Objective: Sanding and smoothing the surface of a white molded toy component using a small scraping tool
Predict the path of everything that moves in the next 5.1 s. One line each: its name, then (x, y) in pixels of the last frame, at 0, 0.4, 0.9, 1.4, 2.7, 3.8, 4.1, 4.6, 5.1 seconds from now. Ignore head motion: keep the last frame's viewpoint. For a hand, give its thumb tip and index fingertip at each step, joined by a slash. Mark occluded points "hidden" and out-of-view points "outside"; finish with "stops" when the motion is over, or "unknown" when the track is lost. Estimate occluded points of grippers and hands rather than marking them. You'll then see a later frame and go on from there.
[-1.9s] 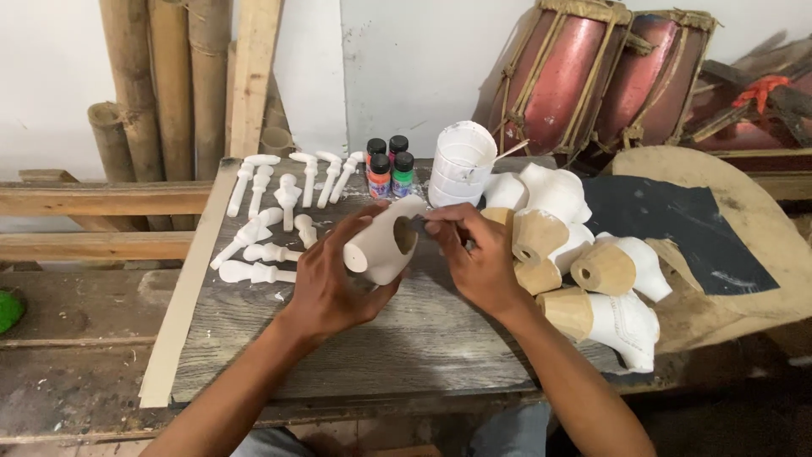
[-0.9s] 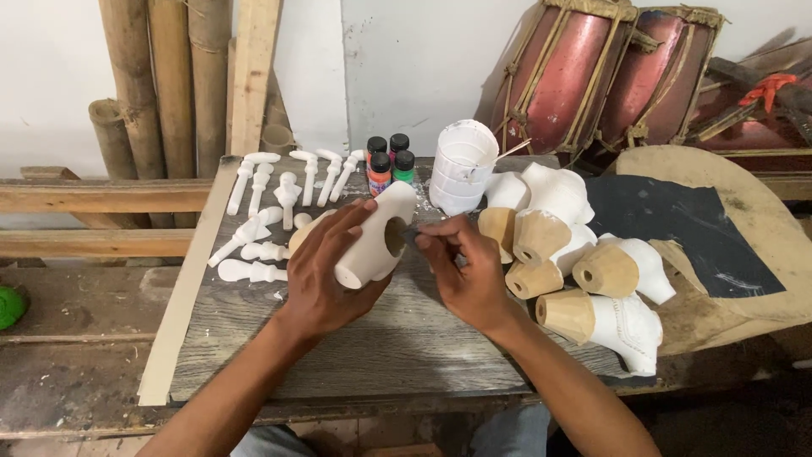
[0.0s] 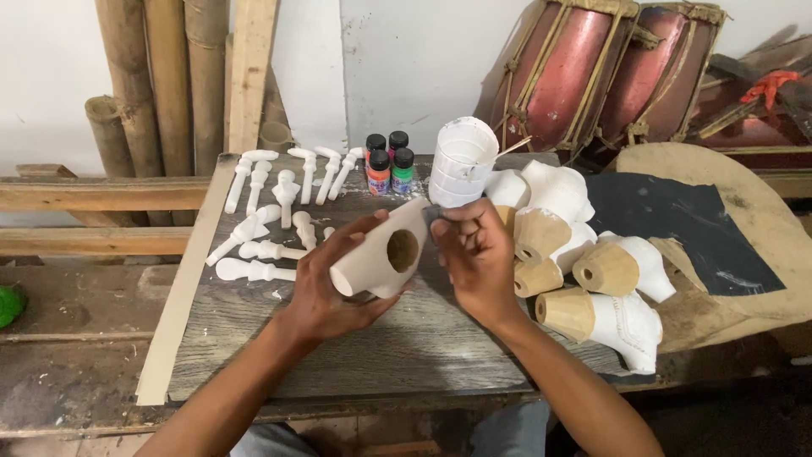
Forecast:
small folded gray sandpaper piece: (431, 216) (428, 216) (425, 218) (434, 210) (433, 215) (402, 252) (395, 262) (403, 251) (395, 261)
left hand: (406, 286)/(369, 238) (406, 282)/(371, 247) (404, 286)/(373, 253) (408, 286)/(376, 253) (404, 273)/(377, 242) (407, 276)/(389, 244) (406, 279)/(388, 242) (400, 272)/(367, 235) (404, 270)/(377, 235)
right hand: (438, 225)/(447, 218) (434, 226)/(441, 218) (434, 225)/(436, 221) (441, 218)/(445, 217) (437, 224)/(440, 216) (408, 258)/(412, 251) (402, 273)/(407, 263) (408, 264)/(413, 251) (399, 274)/(405, 265)

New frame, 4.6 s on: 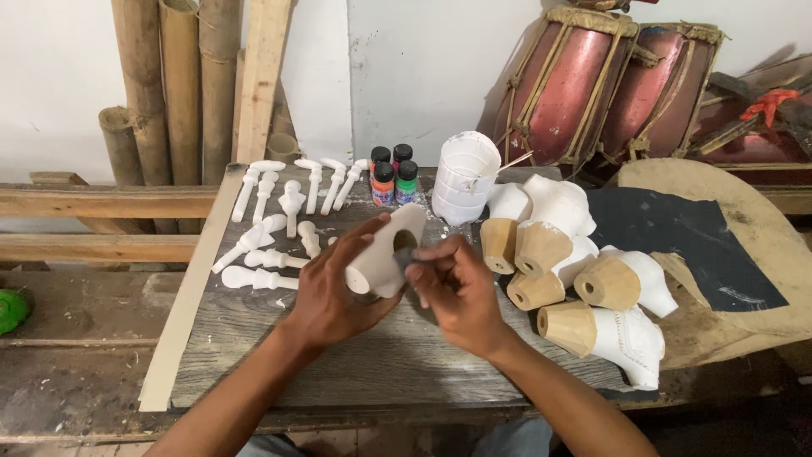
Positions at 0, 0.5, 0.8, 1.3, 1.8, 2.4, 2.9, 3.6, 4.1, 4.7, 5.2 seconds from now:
small folded gray sandpaper piece: (405, 258) (396, 267) (378, 293) (399, 262) (411, 246) (403, 255) (418, 240) (422, 235) (421, 235) (425, 232) (404, 259)
left hand: (401, 279)/(369, 242) (406, 277)/(379, 242) (411, 285)/(388, 241) (408, 281)/(379, 241) (409, 276)/(347, 230) (414, 281)/(350, 221) (412, 285)/(354, 231) (412, 294)/(356, 233) (410, 294)/(356, 232) (414, 301)/(362, 235) (405, 286)/(348, 227)
right hand: (409, 271)/(414, 258) (400, 281)/(407, 272) (385, 301)/(391, 289) (409, 270)/(414, 259) (419, 254)/(423, 246) (413, 263)/(418, 256) (425, 247)/(432, 242) (431, 242)/(436, 235) (430, 240)/(435, 236) (434, 238)/(438, 234) (411, 265)/(418, 258)

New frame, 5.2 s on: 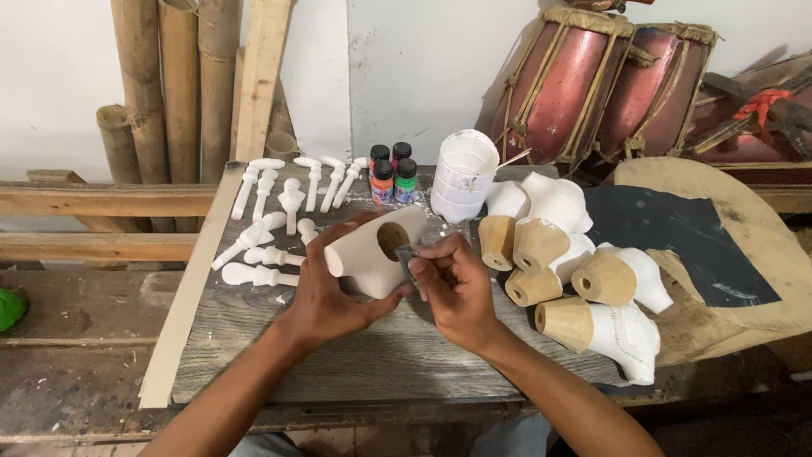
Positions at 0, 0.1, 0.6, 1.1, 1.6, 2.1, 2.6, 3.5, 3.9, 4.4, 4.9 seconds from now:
white wooden puppet torso: (374, 254) (375, 256) (379, 260) (389, 270) (384, 266) (384, 262) (389, 265) stops
small folded gray sandpaper piece: (406, 256) (410, 251) (423, 232) (434, 224) (420, 230) (418, 239) (423, 231) (428, 228) (421, 232) (418, 235) (434, 222)
left hand: (408, 282)/(353, 223) (405, 286)/(350, 228) (409, 288)/(360, 237) (411, 302)/(372, 252) (407, 292)/(369, 248) (410, 289)/(371, 238) (409, 291)/(375, 254) (410, 300)/(379, 258) (413, 292)/(379, 241) (409, 288)/(384, 249) (413, 293)/(381, 252)
right hand: (413, 262)/(420, 256) (418, 257)/(426, 252) (427, 241)/(430, 236) (439, 231)/(444, 226) (431, 235)/(431, 234) (427, 247)/(430, 242) (429, 240)/(432, 235) (431, 238)/(436, 234) (429, 239)/(431, 238) (424, 242)/(427, 240) (440, 227)/(439, 227)

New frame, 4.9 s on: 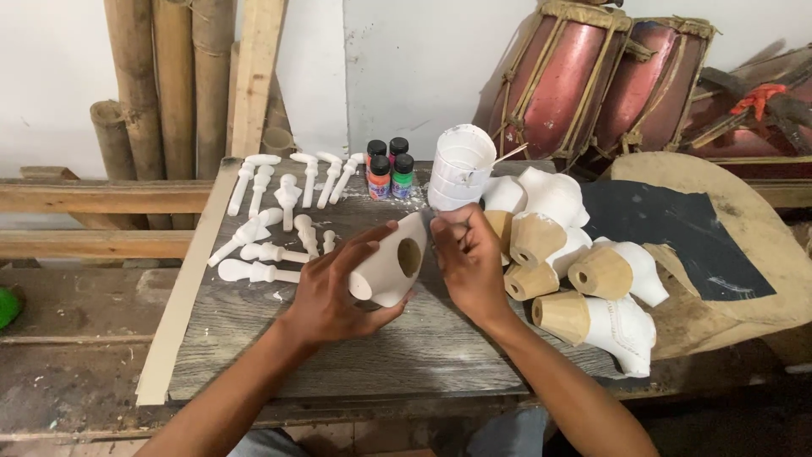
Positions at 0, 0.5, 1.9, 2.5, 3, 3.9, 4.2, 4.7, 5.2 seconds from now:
white wooden puppet torso: (390, 263) (389, 257) (366, 252) (377, 254) (371, 246) (368, 239) stops
small folded gray sandpaper piece: (430, 217) (408, 237) (403, 221) (417, 221) (397, 230) (388, 236) (394, 231) (377, 250) (375, 255)
left hand: (409, 288)/(376, 247) (409, 280)/(386, 236) (397, 270)/(339, 199) (393, 229)/(352, 192) (349, 204)/(333, 195) (351, 207)/(343, 189) (357, 210)/(367, 194) (356, 212)/(364, 187) (345, 214)/(372, 192)
right hand: (437, 222)/(435, 222) (416, 241)/(419, 239) (412, 226)/(411, 222) (420, 229)/(422, 216) (406, 237)/(406, 230) (397, 235)/(395, 233) (399, 232)/(402, 231) (393, 250)/(385, 248) (387, 253)/(384, 251)

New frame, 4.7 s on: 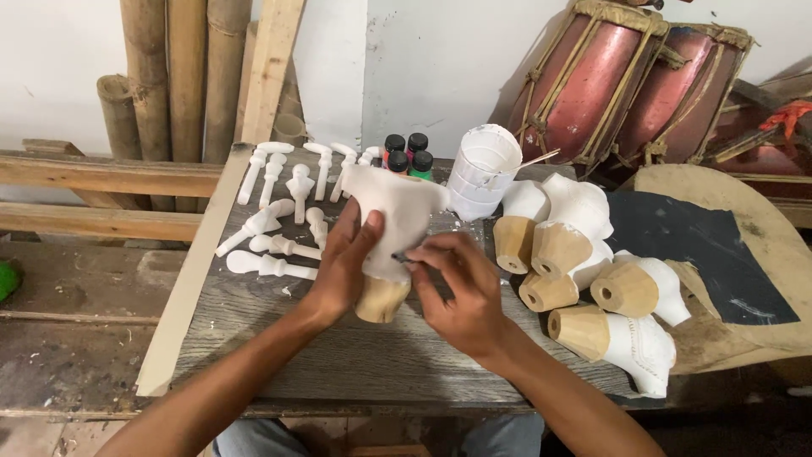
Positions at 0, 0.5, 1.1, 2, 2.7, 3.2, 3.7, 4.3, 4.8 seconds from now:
white wooden puppet torso: (391, 237) (388, 238) (401, 246) (400, 253) (395, 247) stops
small folded gray sandpaper piece: (401, 256) (400, 262) (425, 243) (422, 251) (415, 253) (412, 253) (409, 254) (409, 253) (393, 268)
left hand: (382, 215)/(387, 186) (369, 216)/(395, 192) (389, 215)/(414, 212) (382, 223)/(406, 215) (382, 213)/(406, 187) (390, 223)/(403, 213) (382, 225)/(392, 227) (382, 230)/(387, 239) (383, 221)/(388, 230)
right hand: (417, 257)/(411, 256) (412, 261)/(410, 259) (432, 248)/(435, 246) (433, 251)/(433, 251) (425, 250)/(421, 250) (428, 252)/(419, 251) (423, 254)/(421, 253) (425, 255)/(417, 252) (406, 268)/(401, 269)

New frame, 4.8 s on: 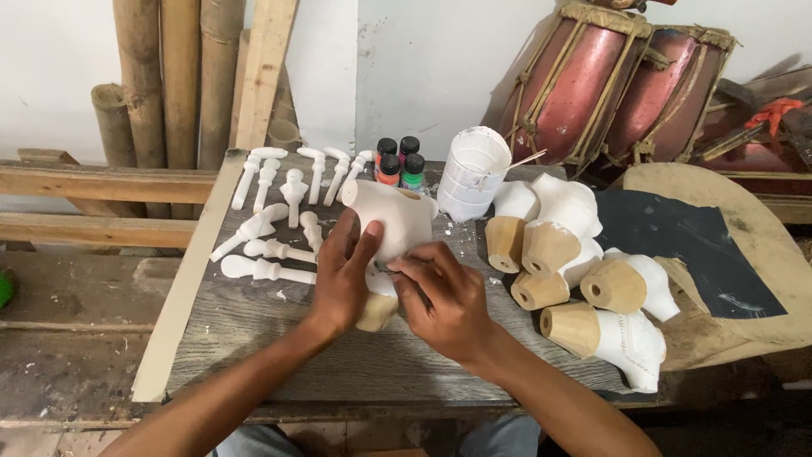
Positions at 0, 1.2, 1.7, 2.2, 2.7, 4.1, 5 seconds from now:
white wooden puppet torso: (388, 244) (388, 240) (405, 256) (415, 259) (407, 253) (392, 247) (412, 268)
small folded gray sandpaper piece: (384, 268) (433, 242) (424, 256) (416, 278) (419, 274) (444, 238) (471, 218)
left hand: (375, 223)/(380, 232) (428, 257)/(391, 222) (434, 303)/(403, 259) (435, 318)/(421, 225) (426, 298)/(407, 212) (421, 294)/(366, 211) (435, 323)/(395, 231)
right hand: (397, 268)/(392, 269) (444, 246)/(449, 251) (432, 255)/(437, 254) (426, 271)/(421, 270) (423, 263)/(420, 265) (446, 241)/(452, 245) (475, 221)/(478, 227)

